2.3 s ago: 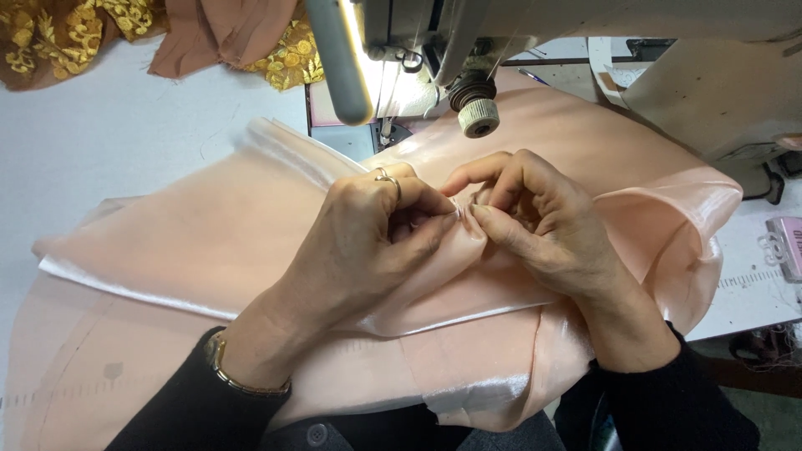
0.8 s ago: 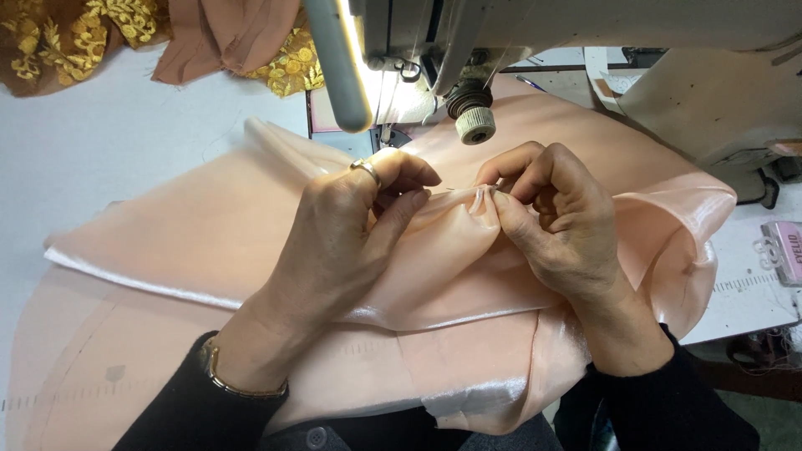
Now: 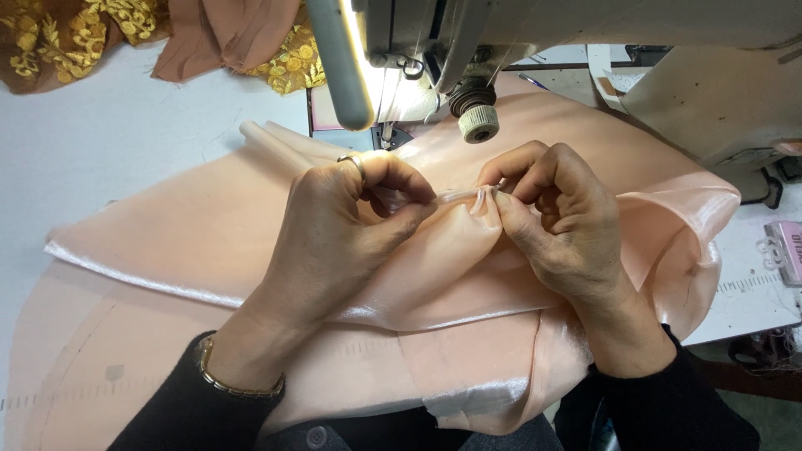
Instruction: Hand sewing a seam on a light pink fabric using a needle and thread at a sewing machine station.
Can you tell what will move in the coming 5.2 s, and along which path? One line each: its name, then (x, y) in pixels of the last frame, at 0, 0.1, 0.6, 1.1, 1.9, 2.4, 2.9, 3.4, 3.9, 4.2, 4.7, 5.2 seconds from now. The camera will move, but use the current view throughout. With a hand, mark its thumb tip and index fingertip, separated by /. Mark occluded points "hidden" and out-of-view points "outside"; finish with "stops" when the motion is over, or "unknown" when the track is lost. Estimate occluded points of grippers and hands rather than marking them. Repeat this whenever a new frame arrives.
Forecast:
light pink sheer fabric: (416, 278) (416, 279) (416, 279) (422, 284) (419, 283) (418, 284) (416, 286) (419, 289) (423, 291) (425, 297) (434, 297) (433, 299)
hand sewing needle with thread: (466, 190) (466, 190) (467, 191) (464, 190) (464, 191) (462, 194) (463, 203) (467, 207) (471, 210) (471, 213) hidden hidden
left hand: (425, 209)/(431, 206) (425, 204)/(430, 202) (423, 204)/(430, 204) (429, 211)/(433, 214) (433, 206)/(437, 201) (434, 209)/(438, 209) (426, 209)/(420, 215) (436, 213)/(434, 217) (443, 215)/(448, 225) (448, 220)/(447, 230) (441, 206)/(439, 230) (442, 213)/(435, 238)
right hand: (493, 193)/(524, 205) (491, 193)/(525, 207) (493, 194)/(523, 206) (488, 192)/(520, 207) (485, 193)/(517, 208) (483, 198)/(513, 209) (485, 204)/(506, 213) (488, 206)/(511, 212) (492, 207)/(516, 212) (480, 216)/(499, 224) (548, 219)/(520, 195) (490, 286)/(518, 238)

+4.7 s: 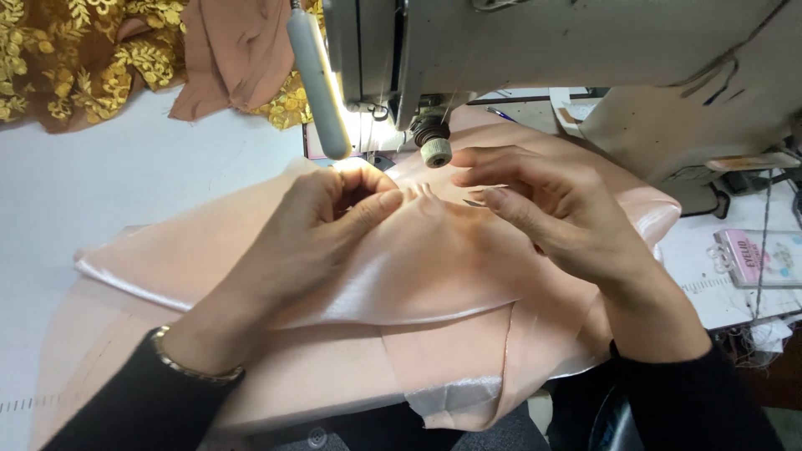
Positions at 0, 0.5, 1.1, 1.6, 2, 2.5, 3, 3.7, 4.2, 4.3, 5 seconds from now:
light pink sheer fabric: (401, 269) (399, 269) (388, 288) (378, 314) (378, 315) (382, 310) (380, 309) (381, 293) (385, 292) stops
hand sewing needle with thread: hidden hidden hidden hidden hidden hidden hidden (538, 255) (585, 242) stops
left hand: (401, 193)/(402, 214) (400, 198)/(398, 220) (392, 226)/(393, 241) (388, 245)/(388, 256) (389, 250)/(393, 252) (391, 248)/(391, 260) (392, 241)/(389, 260) (362, 254)/(362, 269) (361, 252)/(363, 265) (361, 252)/(362, 265) (380, 240)/(377, 250)
right hand: (486, 197)/(464, 180) (445, 256)/(464, 215) (447, 239)/(463, 231) (400, 261)/(412, 234) (394, 267)/(395, 249) (403, 250)/(401, 247) (439, 271)/(446, 264) (534, 259)/(537, 255) (584, 243)/(586, 243) (589, 243)/(591, 242) (601, 240)/(599, 238)

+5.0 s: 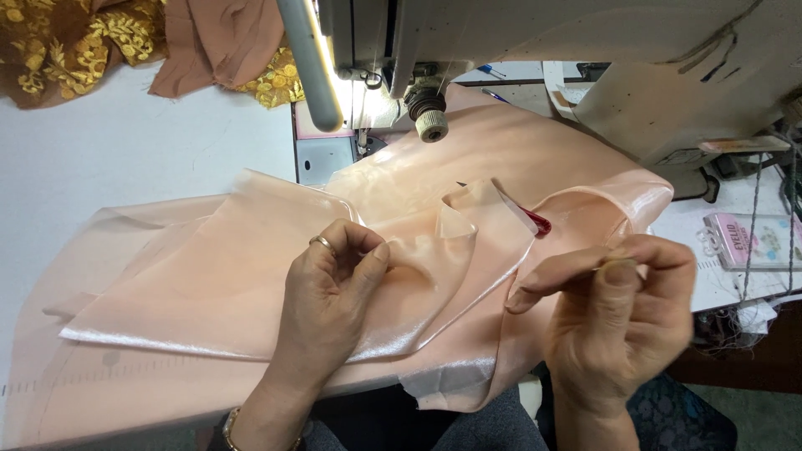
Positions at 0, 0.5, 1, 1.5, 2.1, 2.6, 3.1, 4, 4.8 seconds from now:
light pink sheer fabric: (395, 306) (411, 314) (402, 324) (383, 258) (379, 241) (374, 242) (371, 244) (371, 247) (377, 250)
hand sewing needle with thread: (603, 264) (456, 274) (428, 272) (422, 196) (429, 187) (426, 191) (423, 192) stops
left hand: (387, 248)/(383, 259) (415, 261)/(414, 262) (438, 261)/(427, 250) (373, 224)/(368, 198) (377, 175)/(378, 187) (380, 185)/(373, 185) (385, 180)/(377, 178) (376, 195)/(378, 191) (372, 192)/(369, 194)
right hand: (621, 263)/(617, 259) (478, 278)/(478, 278) (449, 270)/(439, 275) (439, 195)/(438, 196) (439, 192)/(444, 191) (435, 192)/(440, 192) (431, 193)/(437, 195) stops

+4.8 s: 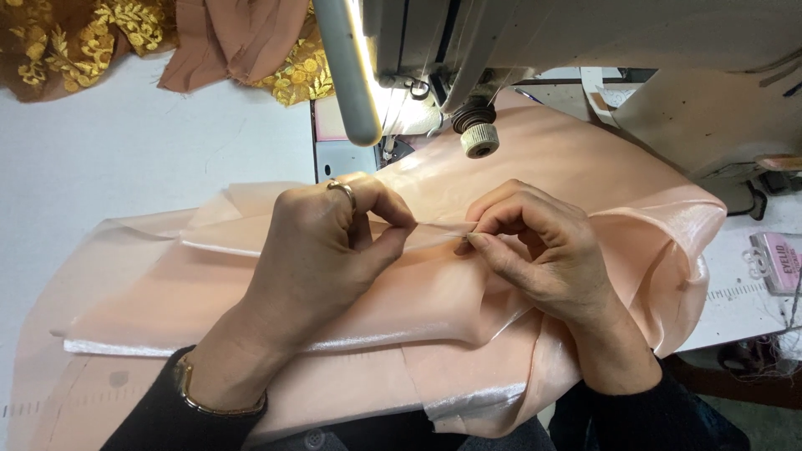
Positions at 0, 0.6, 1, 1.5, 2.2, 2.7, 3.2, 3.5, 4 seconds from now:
left hand: (403, 228)/(401, 232) (426, 229)/(424, 228) (422, 235)/(423, 230) (428, 234)/(434, 213) (429, 233)/(425, 225) (424, 228)/(423, 234) (420, 224)/(422, 223) (433, 221)/(432, 215) (431, 231)/(434, 224)

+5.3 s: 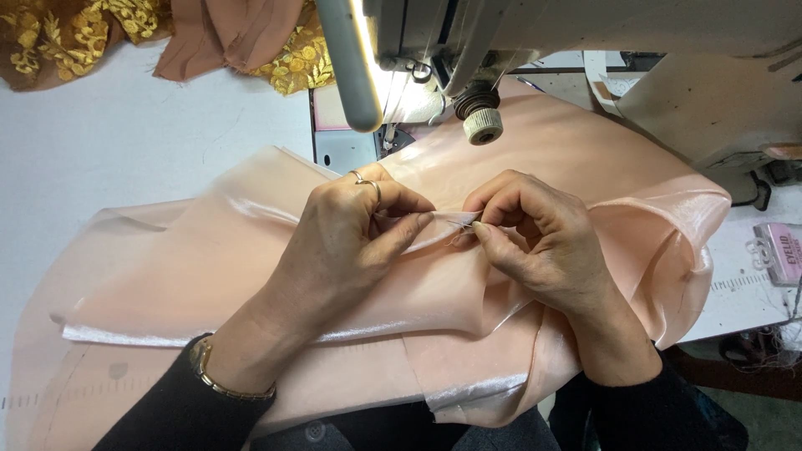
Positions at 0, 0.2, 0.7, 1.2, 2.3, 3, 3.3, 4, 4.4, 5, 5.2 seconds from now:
hand sewing needle with thread: (459, 223) (457, 222) (456, 223) (462, 224) (477, 242) (487, 238) stops
left hand: (425, 216)/(428, 218) (421, 217)/(426, 224) (443, 231)/(439, 236) (430, 222)/(418, 232) (453, 236)/(447, 237) (445, 242)/(442, 209) (433, 221)/(437, 209) (437, 234)/(428, 229) (416, 230)/(429, 219) (423, 221)/(432, 211) (427, 235)/(429, 216)
right hand: (478, 225)/(489, 235) (479, 226)/(489, 237) (459, 224)/(473, 233) (471, 230)/(471, 226) (490, 244)/(487, 246) (502, 233)/(520, 241) (502, 232)/(523, 237) (505, 236)/(528, 238) (506, 235)/(528, 238) (503, 241)/(521, 244) (503, 241)/(523, 242)

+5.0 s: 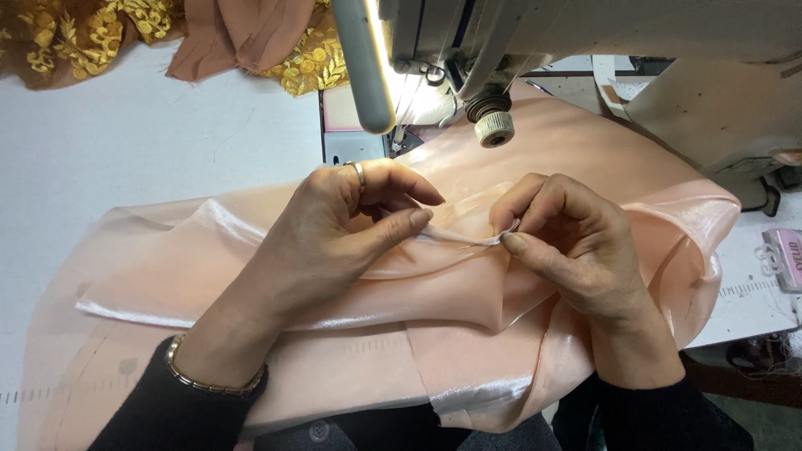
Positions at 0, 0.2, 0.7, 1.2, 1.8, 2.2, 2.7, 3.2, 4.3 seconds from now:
left hand: (430, 217)/(438, 207) (434, 231)/(435, 212) (433, 232)/(435, 231) (430, 236)/(432, 239) (430, 239)/(436, 236) (410, 240)/(426, 240) (414, 242)/(424, 243) (452, 237)/(461, 223) (442, 237)/(442, 238)

